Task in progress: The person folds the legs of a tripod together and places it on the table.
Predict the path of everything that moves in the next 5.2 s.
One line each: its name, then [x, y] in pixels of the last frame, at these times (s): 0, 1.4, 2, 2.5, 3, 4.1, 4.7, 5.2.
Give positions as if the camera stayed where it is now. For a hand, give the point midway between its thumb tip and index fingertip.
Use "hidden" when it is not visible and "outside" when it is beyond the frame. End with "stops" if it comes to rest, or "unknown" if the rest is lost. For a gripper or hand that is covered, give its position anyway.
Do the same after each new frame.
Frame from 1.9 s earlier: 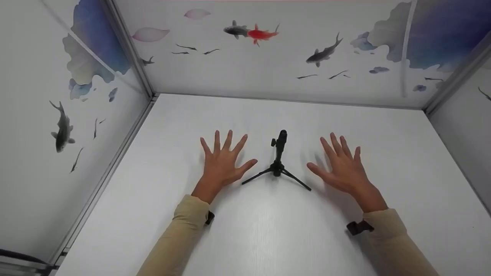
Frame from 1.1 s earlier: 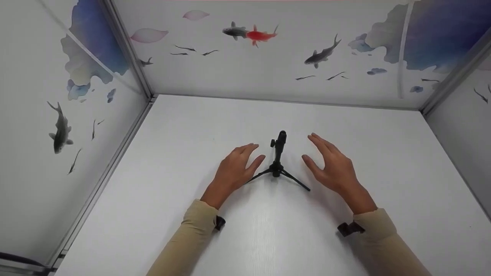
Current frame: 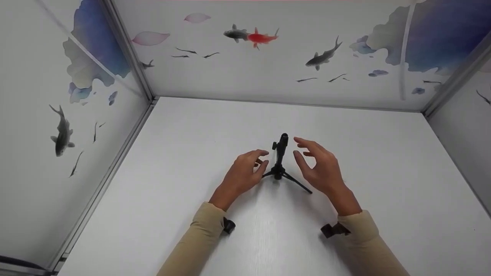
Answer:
left hand: [272, 159] [277, 172] [277, 172] [277, 172] [277, 173] [279, 169] [279, 167] [280, 165]
right hand: [298, 148] [286, 151] stops

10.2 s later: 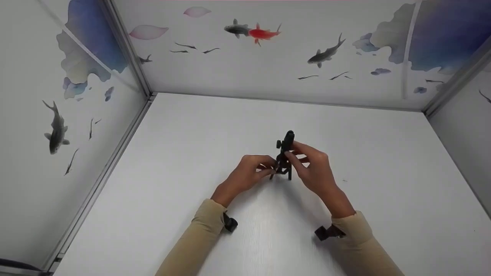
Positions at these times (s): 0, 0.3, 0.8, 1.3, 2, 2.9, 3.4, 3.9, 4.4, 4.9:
right hand: [289, 150] [292, 149] [288, 174] [289, 175] [287, 175] [286, 177] stops

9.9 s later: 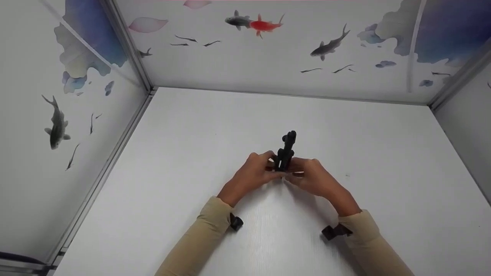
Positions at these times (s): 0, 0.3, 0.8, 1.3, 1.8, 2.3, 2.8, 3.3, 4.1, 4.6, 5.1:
small black tripod: [285, 154] [286, 154] [287, 154] [287, 154] [284, 154] [275, 150] [275, 150] [274, 154] [275, 159] [275, 162] [274, 164]
left hand: [285, 169] [287, 168] [287, 149] [286, 145] [286, 142] [269, 132] [261, 134] [256, 144] [255, 153] [255, 158] [256, 161]
right hand: [286, 171] [284, 172] [284, 172] [284, 171] [285, 172] [289, 166] [294, 164] stops

